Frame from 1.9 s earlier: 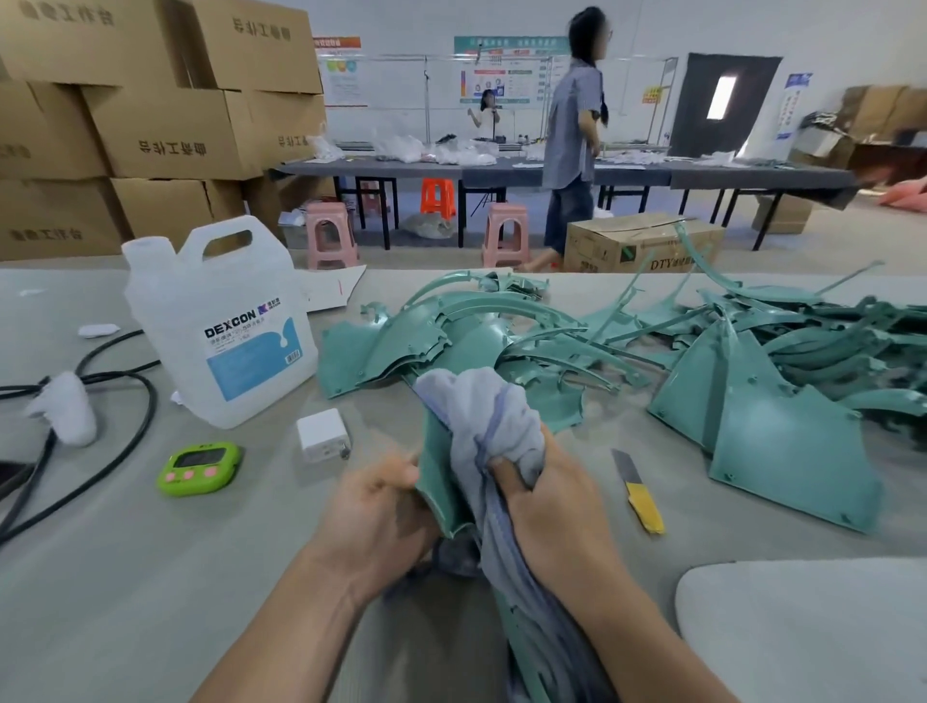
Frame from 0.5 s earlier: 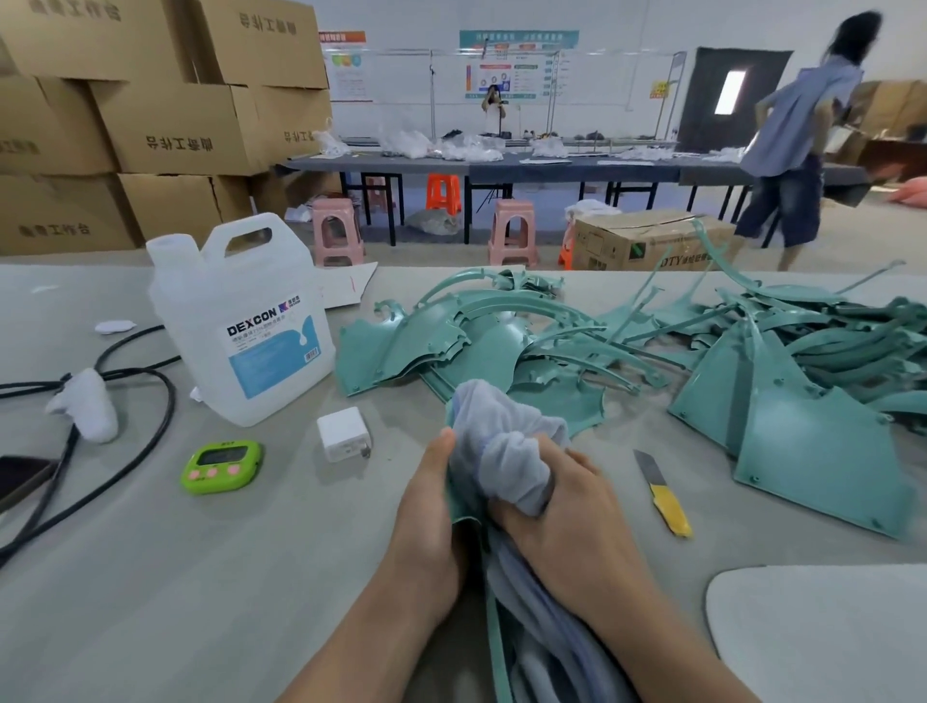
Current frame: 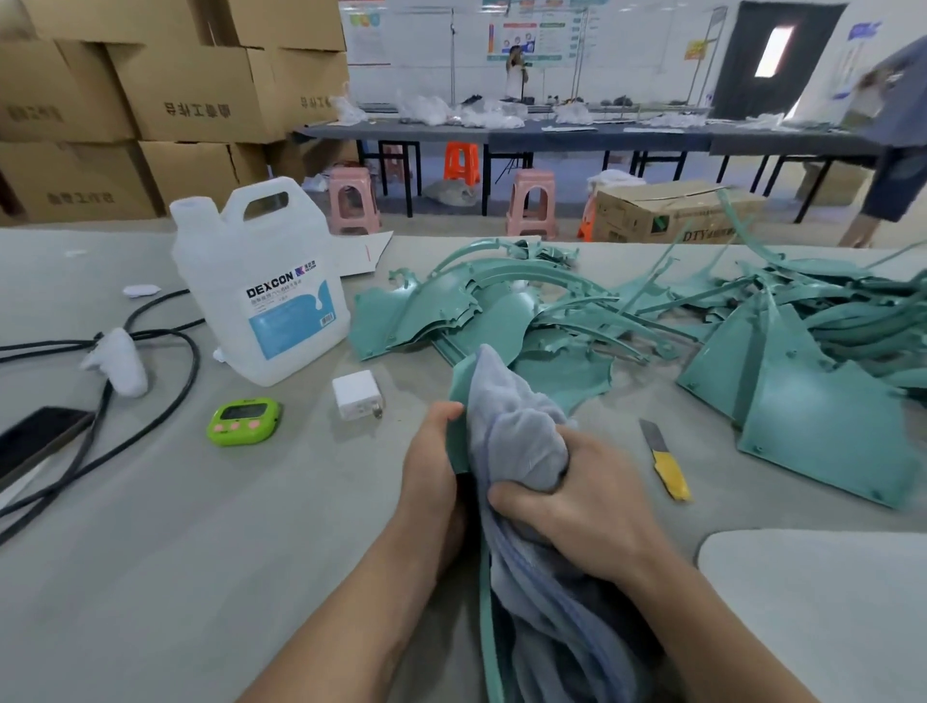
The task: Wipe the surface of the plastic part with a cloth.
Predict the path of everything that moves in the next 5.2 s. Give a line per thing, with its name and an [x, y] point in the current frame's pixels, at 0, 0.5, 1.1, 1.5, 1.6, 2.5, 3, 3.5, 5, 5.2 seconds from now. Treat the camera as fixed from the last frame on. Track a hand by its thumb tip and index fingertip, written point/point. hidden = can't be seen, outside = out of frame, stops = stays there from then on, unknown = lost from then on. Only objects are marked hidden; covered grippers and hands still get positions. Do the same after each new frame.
blue-grey cloth: [529, 522] [550, 517] [561, 550] [567, 526] [562, 528] [560, 523] [576, 574] stops
green plastic part with curved arm: [462, 420] [501, 422] [516, 403] [524, 417] [515, 412] [511, 410] [495, 351] [566, 336] [527, 375] [558, 417]
left hand: [467, 405]/[514, 420] [490, 426]/[502, 419] [475, 394]/[479, 389] [550, 456]/[525, 382] [544, 437]/[511, 369] [534, 463]/[511, 348] [502, 409]/[500, 344] [565, 502]/[545, 378] [503, 405]/[503, 371] [533, 412]/[534, 402]
right hand: [487, 491]/[514, 472] [558, 402]/[584, 409] [586, 404]/[535, 394] [557, 402]/[520, 409] [546, 412]/[518, 417] [565, 404]/[589, 395] [483, 458]/[465, 421] [563, 416]/[548, 391] [591, 435]/[572, 445] [631, 477]/[614, 492]

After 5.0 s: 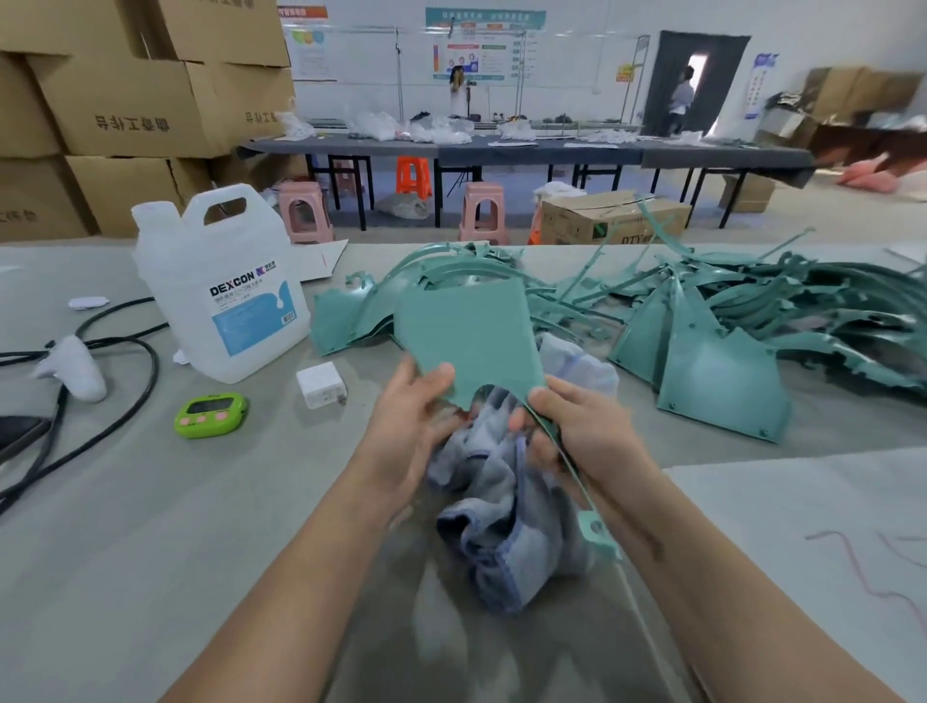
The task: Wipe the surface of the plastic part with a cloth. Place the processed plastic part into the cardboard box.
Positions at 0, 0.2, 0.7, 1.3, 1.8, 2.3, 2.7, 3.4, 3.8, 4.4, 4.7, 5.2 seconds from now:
blue-grey cloth: [504, 493] [504, 493] [504, 493] [504, 493] [504, 493] [504, 493] [524, 479] [488, 415] stops
green plastic part with curved arm: [471, 341] [498, 372] outside hidden hidden hidden hidden hidden hidden hidden hidden hidden
green plastic part with curved arm: hidden hidden hidden hidden hidden hidden hidden [385, 292] [377, 298] [372, 307] [366, 295] [342, 287]
left hand: [454, 372]/[454, 346] [481, 377]/[481, 370] outside outside outside [888, 480]/[794, 522] [477, 373]/[456, 335] [436, 387]/[397, 340] [433, 400]/[392, 346] [437, 404]/[408, 351] [440, 407]/[410, 353] [443, 363]/[437, 341]
right hand: [530, 394]/[514, 402] [562, 422]/[550, 436] outside unknown

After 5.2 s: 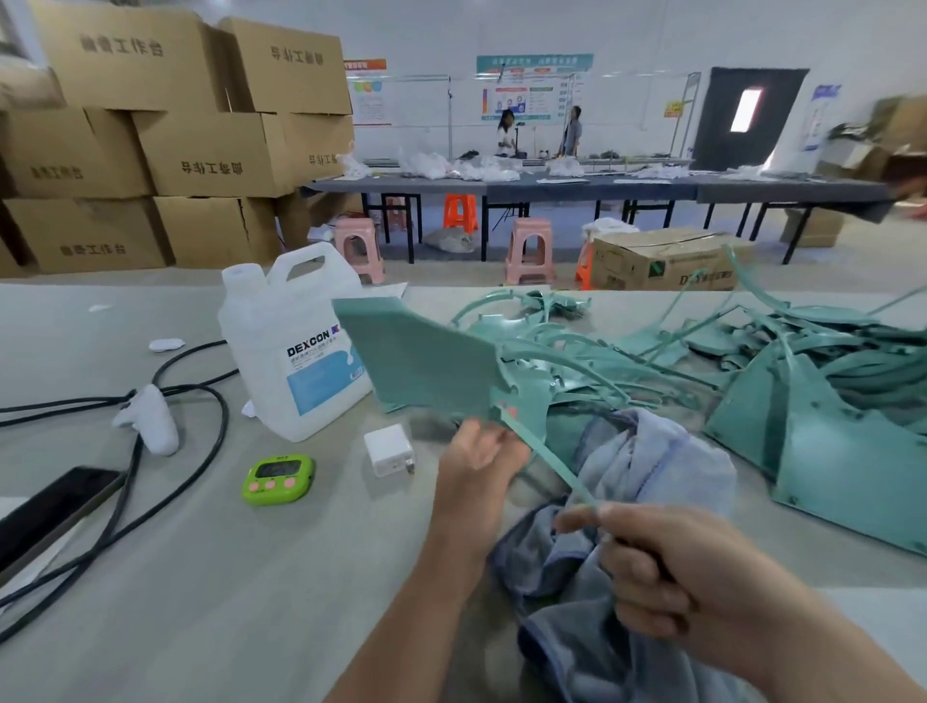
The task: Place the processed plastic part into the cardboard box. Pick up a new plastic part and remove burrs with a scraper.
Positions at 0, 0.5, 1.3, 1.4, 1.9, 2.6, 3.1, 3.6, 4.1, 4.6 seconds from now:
blue-grey cloth: [630, 493] [630, 493] [661, 445] [640, 446] [667, 469] stops
green plastic part with curved arm: [432, 365] [534, 407] [495, 385] [491, 386] [585, 480] [588, 487] [573, 468] stops
yellow-handled scraper knife: [712, 531] [712, 531] [712, 531] [712, 531] [719, 512] [706, 463] [692, 464] [680, 478] [684, 473] [707, 463]
left hand: [534, 447]/[523, 418] [530, 465]/[554, 494] [479, 435]/[509, 453] [474, 438]/[500, 460] [539, 499]/[551, 518] [528, 493]/[533, 538] [520, 486]/[519, 517] [521, 490]/[524, 515] [513, 502]/[511, 529] [516, 504]/[511, 525]
right hand: [593, 517]/[559, 537] [700, 568]/[687, 572] [525, 473]/[542, 435] [584, 446]/[596, 419] [724, 511]/[734, 521] [708, 475]/[693, 487] [695, 471]/[679, 472] [680, 491]/[676, 486] [683, 482]/[677, 477] [709, 476]/[699, 487]

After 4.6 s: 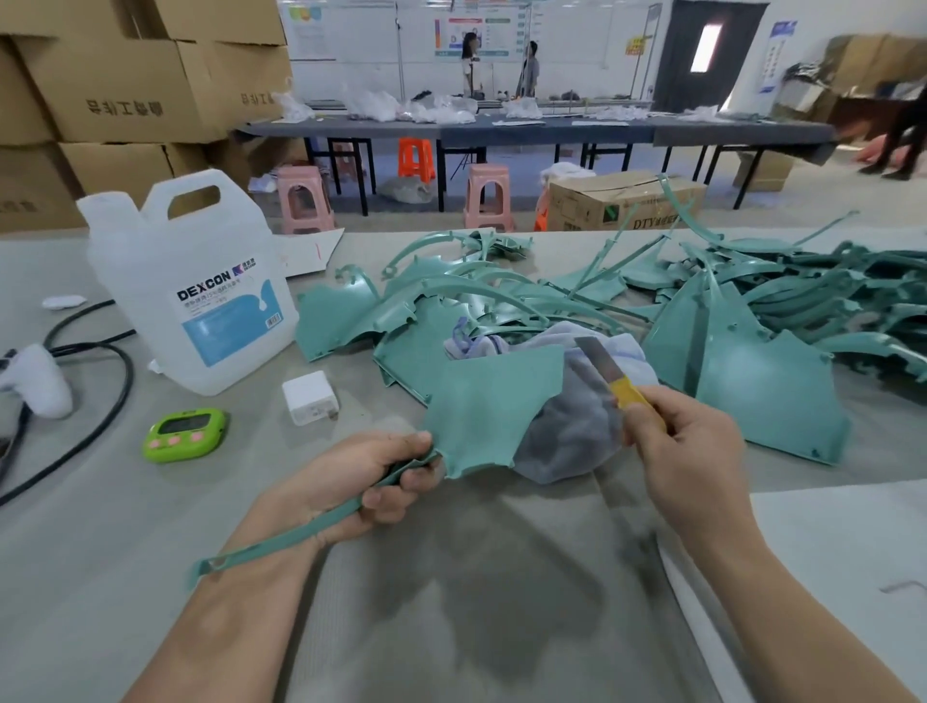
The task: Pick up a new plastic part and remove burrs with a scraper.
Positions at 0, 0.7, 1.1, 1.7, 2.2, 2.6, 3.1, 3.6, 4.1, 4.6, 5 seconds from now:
green plastic part with curved arm: [485, 406] [474, 396] [476, 396] [473, 388] [448, 363] [443, 370] [432, 370] stops
yellow-handled scraper knife: [620, 387] [563, 424] [554, 435] [579, 408] [581, 403] [534, 434] [523, 436] [527, 434] [542, 422] [510, 446] [521, 438]
left hand: [435, 442]/[430, 463] [425, 432]/[432, 454] [431, 436]/[436, 456] [426, 433]/[430, 453] [420, 414]/[429, 432] [417, 408]/[430, 419] [408, 413]/[424, 417] [409, 413]/[425, 415] [410, 416]/[426, 417] [410, 414]/[424, 420] [410, 416]/[422, 423]
right hand: [624, 401]/[613, 411] [569, 443]/[556, 428] [563, 447]/[548, 446] [584, 422]/[569, 423] [589, 421]/[582, 441] [540, 450]/[528, 466] [535, 451]/[522, 455] [537, 449]/[521, 460] [549, 436]/[531, 449] [525, 458]/[519, 479] [531, 449]/[518, 462]

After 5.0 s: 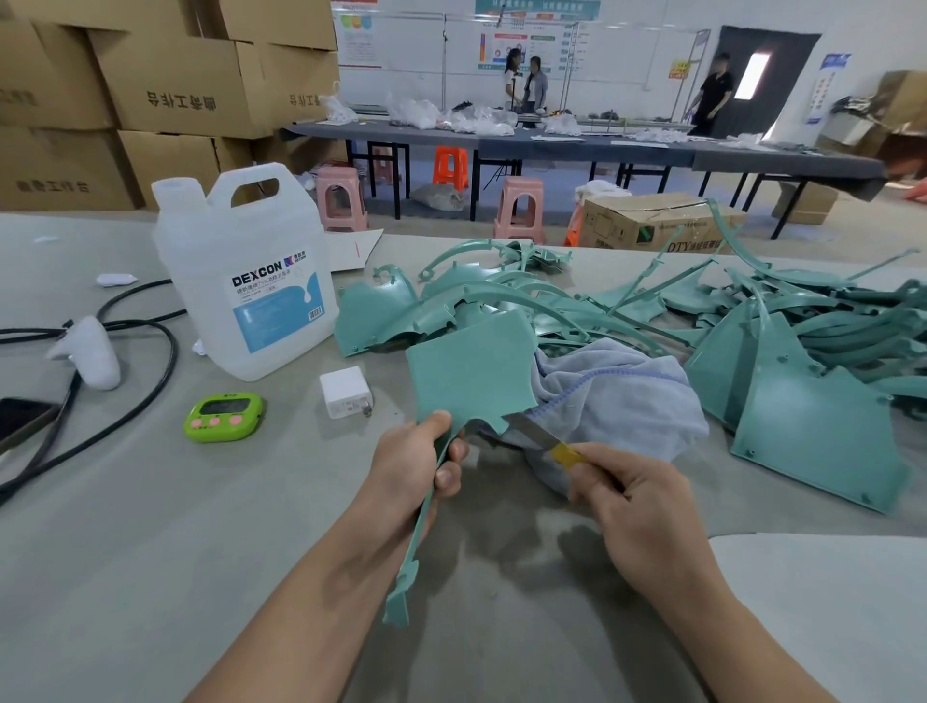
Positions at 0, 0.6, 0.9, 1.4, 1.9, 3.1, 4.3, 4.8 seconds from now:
green plastic part with curved arm: [471, 371] [474, 374] [465, 379] [462, 383] [472, 396] [471, 384] [488, 384] [484, 371]
yellow-handled scraper knife: [561, 452] [591, 431] [560, 445] [534, 459] [576, 433] [569, 438] [565, 446] [539, 467]
left hand: [444, 419]/[456, 428] [447, 420]/[459, 432] [442, 418]/[452, 429] [461, 419]/[462, 428] [480, 434]/[480, 427] [489, 430]/[487, 419] [467, 407]/[480, 407] [460, 404]/[473, 392]
right hand: [567, 465]/[556, 477] [596, 447]/[580, 458] [568, 460]/[559, 482] [545, 478]/[542, 493] [582, 456]/[576, 468] [578, 455]/[567, 465] [569, 458]/[556, 461] [548, 479]/[537, 490]

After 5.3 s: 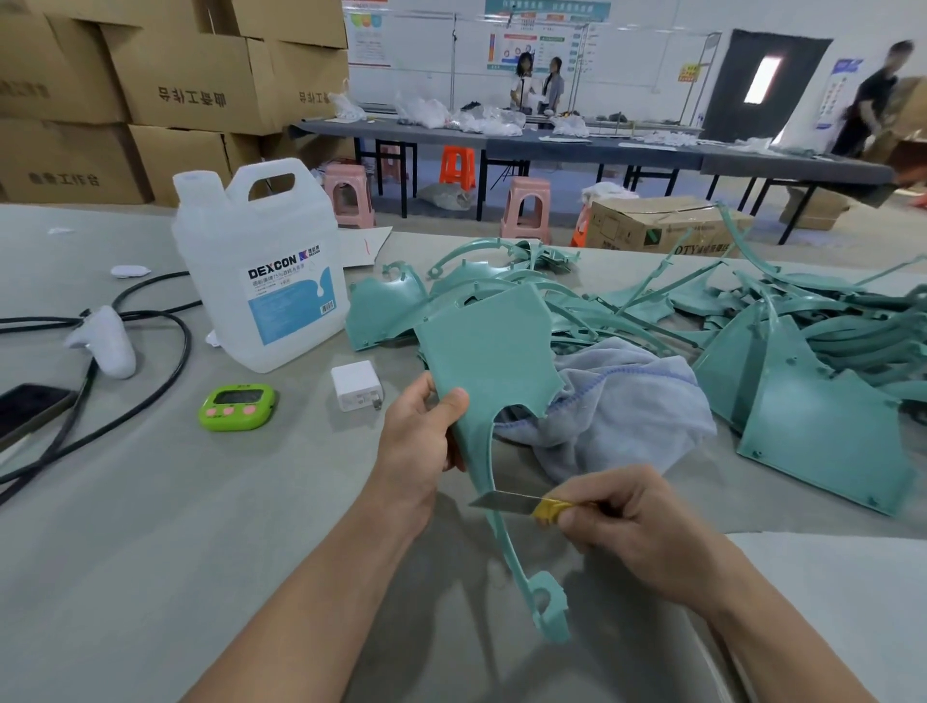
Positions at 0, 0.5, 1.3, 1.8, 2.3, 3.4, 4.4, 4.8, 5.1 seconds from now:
green plastic part with curved arm: [487, 362] [459, 345] [420, 335] [421, 333] [414, 333] [473, 436] [486, 415] [499, 415] [499, 422]
yellow-handled scraper knife: [545, 509] [568, 540] [567, 507] [564, 522] [590, 447] [682, 407] [657, 398] [569, 411] [535, 411]
left hand: [463, 396]/[477, 382] [435, 383]/[441, 375] [400, 372]/[406, 362] [405, 373]/[411, 368] [421, 376]/[408, 366] [451, 375]/[445, 363] [443, 366]/[449, 366] [465, 371]/[464, 376] [494, 392]/[483, 393]
right hand: [552, 512]/[537, 519] [579, 547]/[563, 559] [563, 526]/[563, 536] [566, 536]/[562, 549] [583, 472]/[556, 467] [679, 420]/[665, 427] [661, 419]/[641, 445] [564, 428]/[569, 465] [530, 432]/[544, 477]

